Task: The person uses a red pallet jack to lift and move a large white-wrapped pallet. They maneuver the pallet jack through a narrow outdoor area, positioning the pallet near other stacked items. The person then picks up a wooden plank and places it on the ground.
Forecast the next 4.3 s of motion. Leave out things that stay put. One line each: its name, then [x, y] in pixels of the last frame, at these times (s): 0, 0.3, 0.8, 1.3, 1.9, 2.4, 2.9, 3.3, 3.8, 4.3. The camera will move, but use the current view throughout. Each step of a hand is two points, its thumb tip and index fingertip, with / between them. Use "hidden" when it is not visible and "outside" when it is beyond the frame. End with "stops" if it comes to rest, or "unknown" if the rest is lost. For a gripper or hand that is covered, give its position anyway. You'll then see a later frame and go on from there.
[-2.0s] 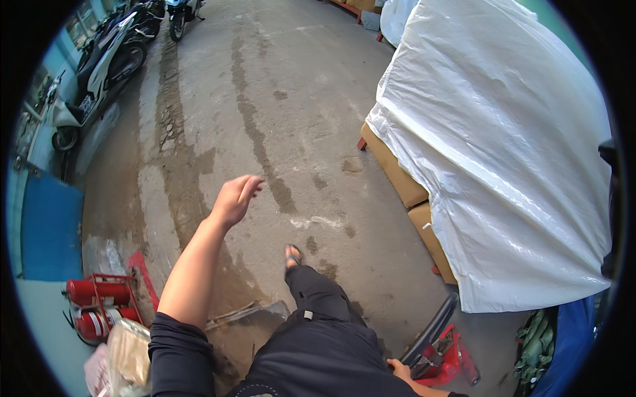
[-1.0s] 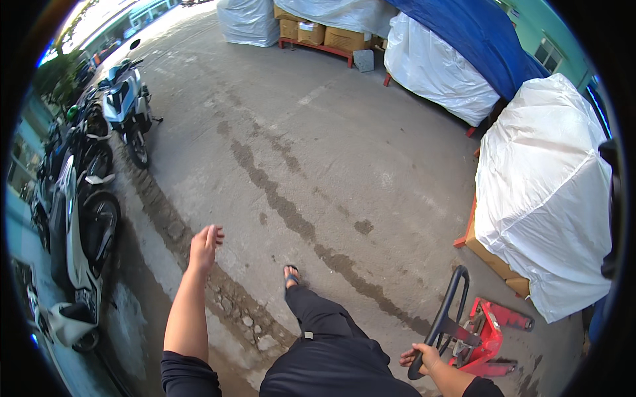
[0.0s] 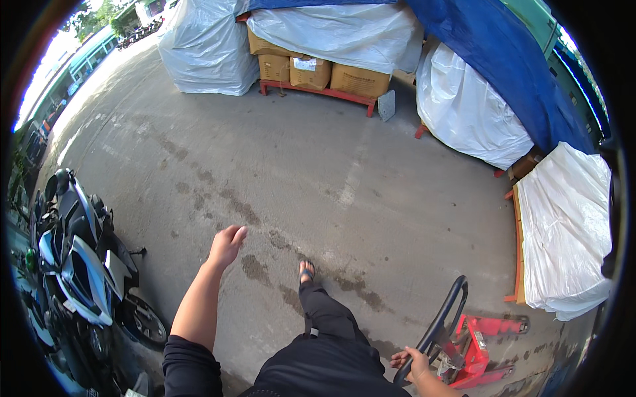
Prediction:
red pallet jack: [473, 352] [436, 271] [355, 152] [305, 79] [246, 51] [189, 43] [181, 37] [188, 35] [185, 49] [177, 79]
left hand: [241, 235]/[241, 239] [220, 213]/[217, 220] [176, 140]/[175, 149] [214, 60]/[214, 65] [218, 45]/[224, 42] [191, 47]/[192, 43] [190, 24]/[194, 22] [183, 28]/[186, 24] [178, 33]/[183, 30] [168, 50]/[171, 47]
right hand: [407, 347]/[404, 357] [378, 244]/[372, 251] [351, 111]/[350, 119] [297, 68]/[306, 74] [212, 71]/[214, 74] [161, 64]/[160, 68] [138, 53]/[143, 58] [129, 49]/[134, 52] [117, 58]/[119, 64] [83, 111]/[92, 119]

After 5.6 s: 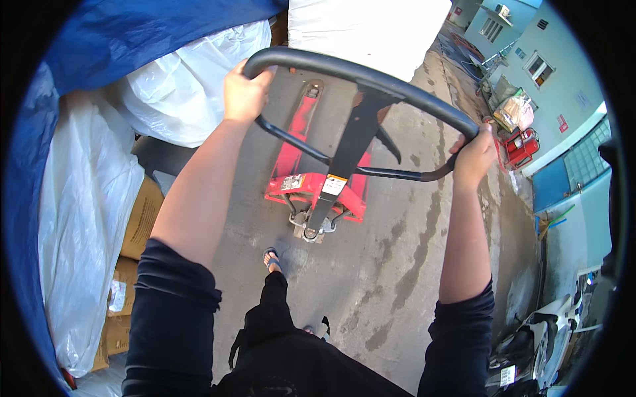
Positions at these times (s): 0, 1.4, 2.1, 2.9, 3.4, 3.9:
red pallet jack: [318, 189] [349, 24] [335, 30] [349, 26] [337, 26] [332, 25]
left hand: [274, 70]/[270, 74] [312, 48]/[310, 44] [307, 71]/[306, 71] [322, 44]/[316, 42] [332, 42]/[326, 40] [330, 42]/[324, 43]
right hand: [489, 128]/[464, 139] [377, 62]/[376, 67] [351, 83]/[354, 84] [367, 57]/[369, 59] [373, 56]/[376, 57] [369, 58]/[371, 59]

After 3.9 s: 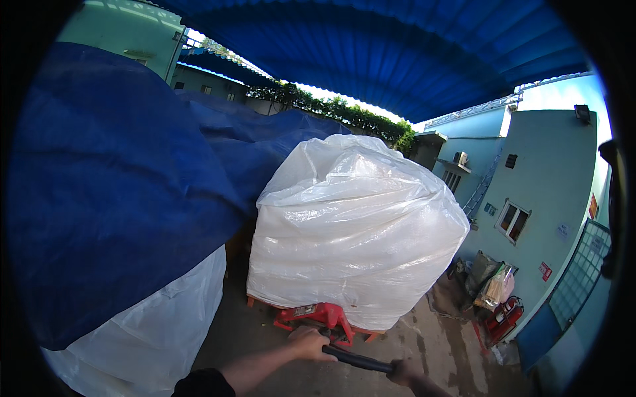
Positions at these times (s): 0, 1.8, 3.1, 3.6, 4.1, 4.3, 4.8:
red pallet jack: [326, 318] [321, 319] [339, 321] [348, 330] [343, 338] [335, 324] [365, 329]
left hand: [327, 373]/[314, 361] outside outside [334, 388]/[323, 382] [359, 314]/[338, 315] outside [331, 342]/[327, 332]
right hand: [382, 384]/[382, 382] outside outside [366, 391]/[376, 389] [404, 340]/[406, 350] outside [387, 350]/[389, 359]

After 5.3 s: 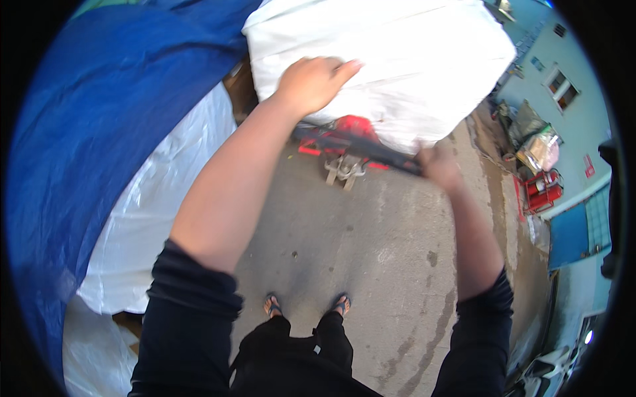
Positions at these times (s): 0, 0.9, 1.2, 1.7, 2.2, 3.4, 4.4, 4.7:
red pallet jack: [351, 136] [302, 146] [279, 158] [360, 127] [397, 161] [389, 385] outside hidden
pallet of boxes wrapped in white plastic: [383, 60] [383, 60] [383, 60] [383, 60] [455, 96] outside hidden hidden
left hand: [342, 99]/[328, 97] [286, 267]/[278, 248] [336, 135]/[326, 136] [293, 290]/[287, 278] [345, 271]/[333, 257] outside outside unknown
right hand: [411, 160]/[412, 177] [336, 295]/[349, 284] [394, 201]/[398, 209] [333, 307]/[339, 299] [389, 264]/[387, 259] outside outside outside

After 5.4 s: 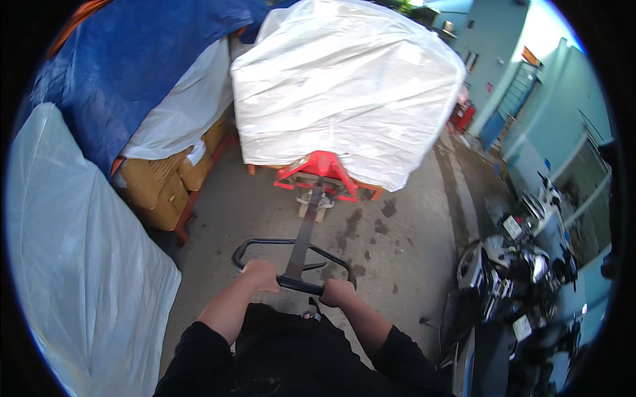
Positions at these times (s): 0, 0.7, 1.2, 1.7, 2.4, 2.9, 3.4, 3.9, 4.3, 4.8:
red pallet jack: [321, 170] [267, 307] outside outside hidden hidden hidden hidden hidden hidden
pallet of boxes wrapped in white plastic: [343, 91] [297, 199] outside hidden hidden hidden hidden hidden hidden hidden
left hand: [274, 289]/[268, 280] outside/[217, 386] outside unknown
right hand: [325, 298]/[329, 295] outside outside outside unknown

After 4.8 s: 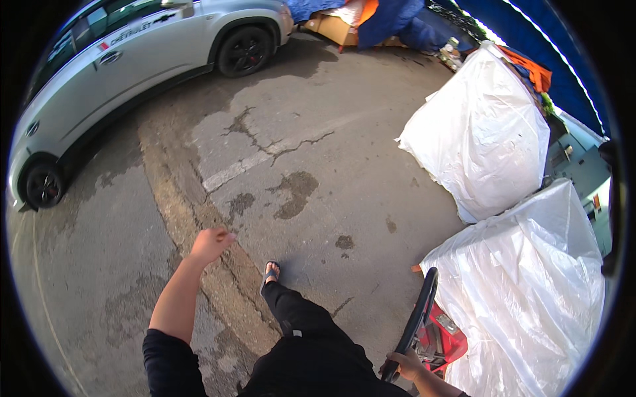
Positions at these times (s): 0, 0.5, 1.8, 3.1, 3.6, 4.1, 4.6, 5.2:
red pallet jack: [444, 337] [375, 204] [215, 64] [72, 123] [37, 168] [16, 206] hidden hidden
pallet of boxes wrapped in white plastic: [522, 293] [480, 158] [245, 14] [54, 83] hidden hidden hidden hidden
left hand: [230, 241]/[225, 242] [142, 264]/[138, 270] [143, 87]/[142, 88] [58, 154]/[62, 151] [29, 212]/[32, 207] unknown
right hand: [389, 356]/[389, 360] [307, 185]/[309, 189] [205, 69]/[206, 73] [42, 199]/[49, 203] [25, 258]/[30, 258] unknown

